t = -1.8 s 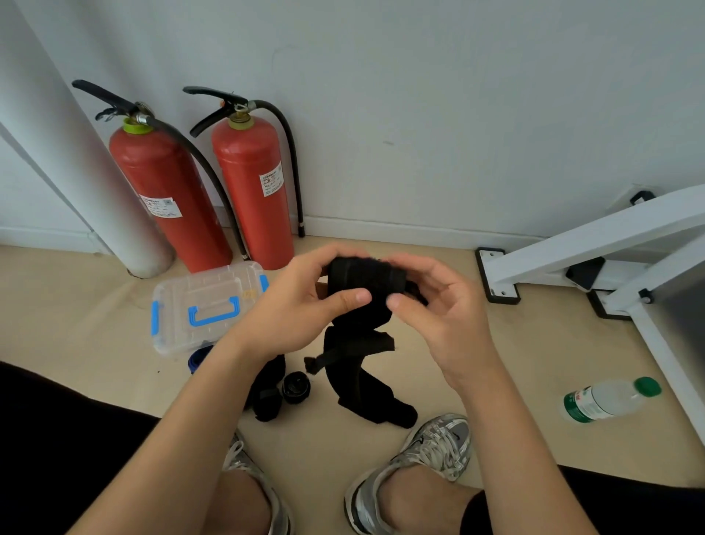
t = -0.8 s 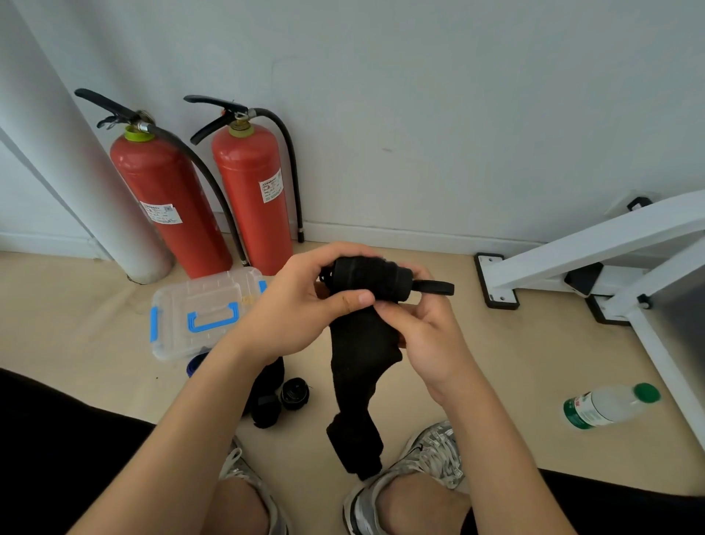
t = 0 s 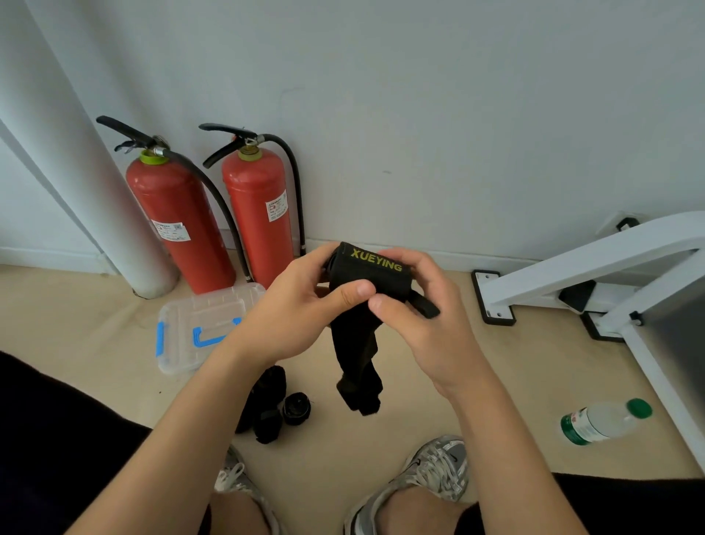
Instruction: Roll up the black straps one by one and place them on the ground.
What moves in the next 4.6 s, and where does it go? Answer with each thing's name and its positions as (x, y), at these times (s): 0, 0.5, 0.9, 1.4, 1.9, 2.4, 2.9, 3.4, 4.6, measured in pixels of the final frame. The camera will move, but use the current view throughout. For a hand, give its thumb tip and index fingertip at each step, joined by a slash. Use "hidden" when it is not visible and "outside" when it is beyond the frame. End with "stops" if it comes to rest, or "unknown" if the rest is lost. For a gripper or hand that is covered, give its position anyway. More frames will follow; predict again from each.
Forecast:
black XUEYING wrist strap: (363, 298) (331, 242) (336, 140) (335, 110) (327, 112) (344, 163) (343, 172) (346, 165) (340, 132)
left hand: (369, 282)/(368, 268) (337, 125)/(357, 127) (313, 89)/(339, 58) (323, 119)/(319, 88) (310, 81)/(339, 108) (328, 126)/(336, 104) (324, 114)/(327, 101) (313, 154)/(333, 118) (327, 134)/(334, 142)
right hand: (376, 287)/(382, 258) (348, 143)/(346, 138) (330, 89)/(320, 115) (338, 88)/(331, 115) (334, 77)/(321, 109) (338, 98)/(325, 135) (332, 102)/(326, 133) (344, 150)/(342, 117) (381, 127)/(365, 102)

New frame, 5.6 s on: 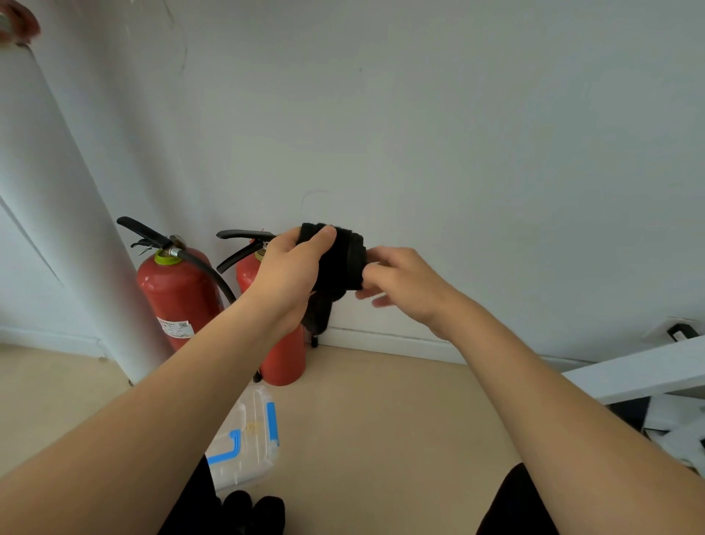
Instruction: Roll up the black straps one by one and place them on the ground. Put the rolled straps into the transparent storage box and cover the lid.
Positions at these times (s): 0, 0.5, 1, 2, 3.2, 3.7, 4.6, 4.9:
black XUEYING wrist strap: (335, 267) (338, 273) (333, 279) (341, 265) (353, 268) (336, 325) (323, 515) (305, 517)
transparent storage box with blue latches: (242, 441) (242, 441) (242, 441) (242, 441) (242, 441) (242, 441) (242, 441) (227, 432)
left hand: (329, 231)/(338, 239) (341, 250)/(330, 256) (352, 241)/(342, 258) (337, 259)/(353, 248) (366, 277)/(353, 230) (346, 336)/(345, 274) (159, 495)/(138, 502) (165, 463)/(159, 487)
right hand: (361, 279)/(350, 270) (343, 285)/(345, 272) (346, 255)/(353, 261) (355, 257)/(356, 259) (365, 251)/(366, 254) (322, 292)/(319, 297) (322, 526)/(330, 499) (306, 534)/(311, 493)

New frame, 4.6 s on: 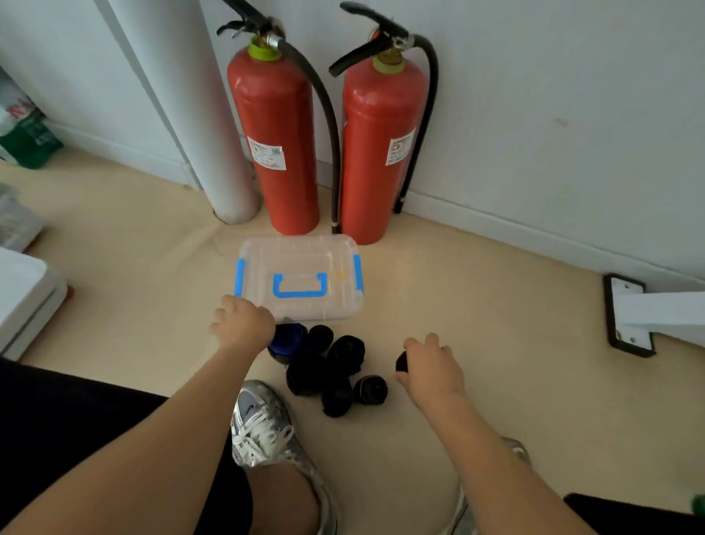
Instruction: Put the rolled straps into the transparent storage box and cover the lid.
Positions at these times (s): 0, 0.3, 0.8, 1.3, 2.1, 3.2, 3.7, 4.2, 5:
black XUEYING wrist strap: (403, 362) (384, 359) stops
transparent storage box with blue latches: (300, 282) (310, 275) (382, 278) (474, 432) (462, 441) (449, 461) stops
transparent lid with blue handle: (300, 276) (310, 269) (382, 270) (476, 422) (462, 427) (472, 381) (483, 386) (479, 387) (474, 380)
rolled blue and black strap: (287, 341) (287, 341) (287, 341) (287, 341) (287, 341) (287, 341) (287, 341) (287, 334) (421, 433)
left hand: (256, 312)/(237, 313) (260, 287)/(254, 306) (312, 275)/(303, 292) (433, 416)/(414, 438) (388, 453)/(390, 436) (355, 399)/(346, 411) (304, 356)/(292, 316) (298, 343)/(271, 329) (395, 383)/(379, 383)
right hand: (402, 370)/(410, 352) (383, 373)/(389, 342) (462, 284)/(443, 294) (560, 431)/(556, 437) (402, 476)/(443, 428) (457, 414)/(433, 367) (412, 390)/(429, 378) (416, 376)/(424, 356) (420, 468)/(428, 414)

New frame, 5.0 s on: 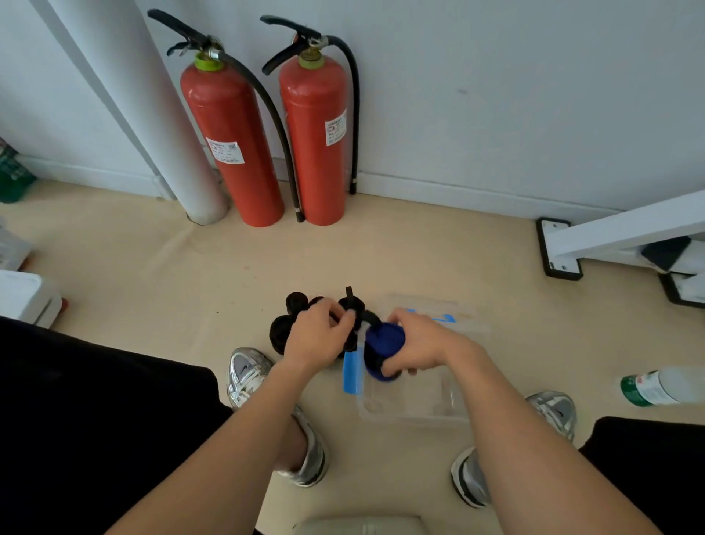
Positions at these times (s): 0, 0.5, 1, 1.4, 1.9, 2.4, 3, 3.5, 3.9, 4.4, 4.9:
large rolled black strap: (283, 333) (283, 333) (283, 333) (292, 329) (286, 308) (412, 390) (383, 394) stops
rolled black strap: (318, 345) (318, 345) (318, 345) (318, 345) (318, 345) (318, 345) (318, 345) (318, 345) (324, 349) (315, 306) (418, 368)
left hand: (356, 313)/(345, 318) (367, 372)/(355, 353) (375, 371)/(353, 359) (288, 343)/(280, 318) (307, 312)/(272, 315) (383, 417)/(364, 356) (369, 422)/(371, 338) (362, 353)/(344, 346) (321, 365)/(324, 337) (336, 311)/(312, 302) (385, 392)/(384, 356)
right hand: (385, 374)/(390, 337) (384, 386)/(390, 354) (376, 369)/(394, 371) (398, 358)/(406, 370) (395, 375)/(400, 386) (396, 386)/(404, 390) (384, 384)/(402, 392) (382, 393)/(405, 394) (405, 360)/(417, 376) (384, 359)/(385, 358) (411, 394)/(413, 368)

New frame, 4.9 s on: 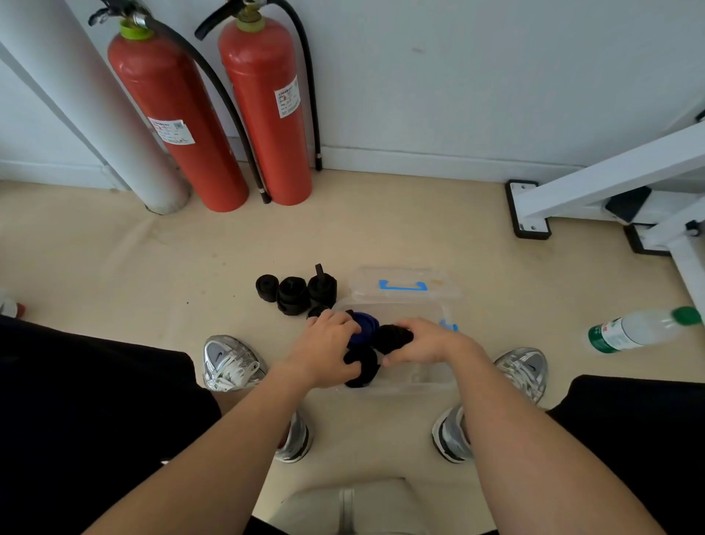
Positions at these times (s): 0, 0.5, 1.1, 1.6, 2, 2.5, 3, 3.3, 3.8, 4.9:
black XUEYING wrist strap: (322, 289) (322, 289) (322, 289) (322, 289) (322, 289) (322, 289) (322, 289) (322, 289) (321, 293) (424, 331)
rolled black strap: (292, 296) (292, 296) (292, 296) (299, 299) (335, 282) (407, 358) (389, 367) stops
left hand: (360, 364)/(357, 329) (361, 363)/(362, 334) (296, 313)/(291, 279) (304, 310)/(286, 292) (347, 287)/(330, 268) (360, 388)/(354, 318) (357, 403)/(356, 321) (361, 400)/(357, 319) (308, 308)/(323, 278) (399, 318)/(397, 311)
right hand: (385, 363)/(387, 338) (390, 346)/(399, 336) (406, 337)/(414, 337) (410, 342)/(419, 350) (351, 320)/(356, 280) (410, 383)/(407, 350) (401, 369)/(402, 358) (401, 363)/(403, 338) (419, 330)/(422, 335) (423, 346)/(422, 322)

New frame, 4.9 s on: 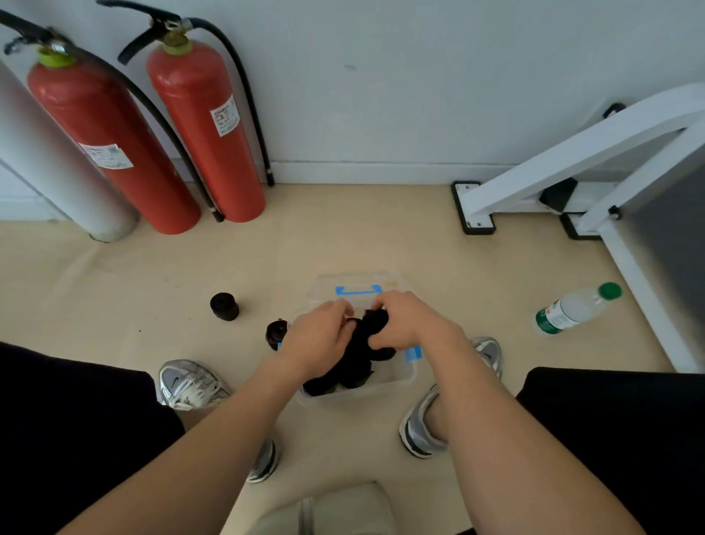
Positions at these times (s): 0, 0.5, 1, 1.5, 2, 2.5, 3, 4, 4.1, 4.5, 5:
black XUEYING wrist strap: (377, 331) (381, 367) stops
small rolled black strap with gray edging: (277, 333) (277, 333) (275, 332) (274, 331) (342, 303) (383, 317) (379, 326) hidden hidden hidden hidden
small rolled black strap: (225, 306) (225, 306) (225, 306) (225, 306) (225, 306) (225, 306) (225, 306) (225, 306) (226, 304) (246, 323) (285, 301)
left hand: (351, 321)/(350, 315) (340, 406)/(353, 355) (281, 332)/(286, 321) (265, 340)/(267, 318) (356, 308)/(334, 299) (341, 358)/(347, 333) (349, 376)/(358, 334) (228, 327)/(231, 291) (228, 328)/(231, 295) (241, 337)/(248, 322) (296, 311)/(281, 289)
right hand: (376, 346)/(375, 323) (388, 363)/(382, 359) (385, 350)/(382, 341) (377, 342)/(381, 353) (345, 339)/(342, 313) (380, 336)/(375, 309) (387, 339)/(384, 311) (334, 318)/(339, 324) (337, 317)/(342, 326) (339, 318)/(340, 322) (342, 309)/(340, 320)

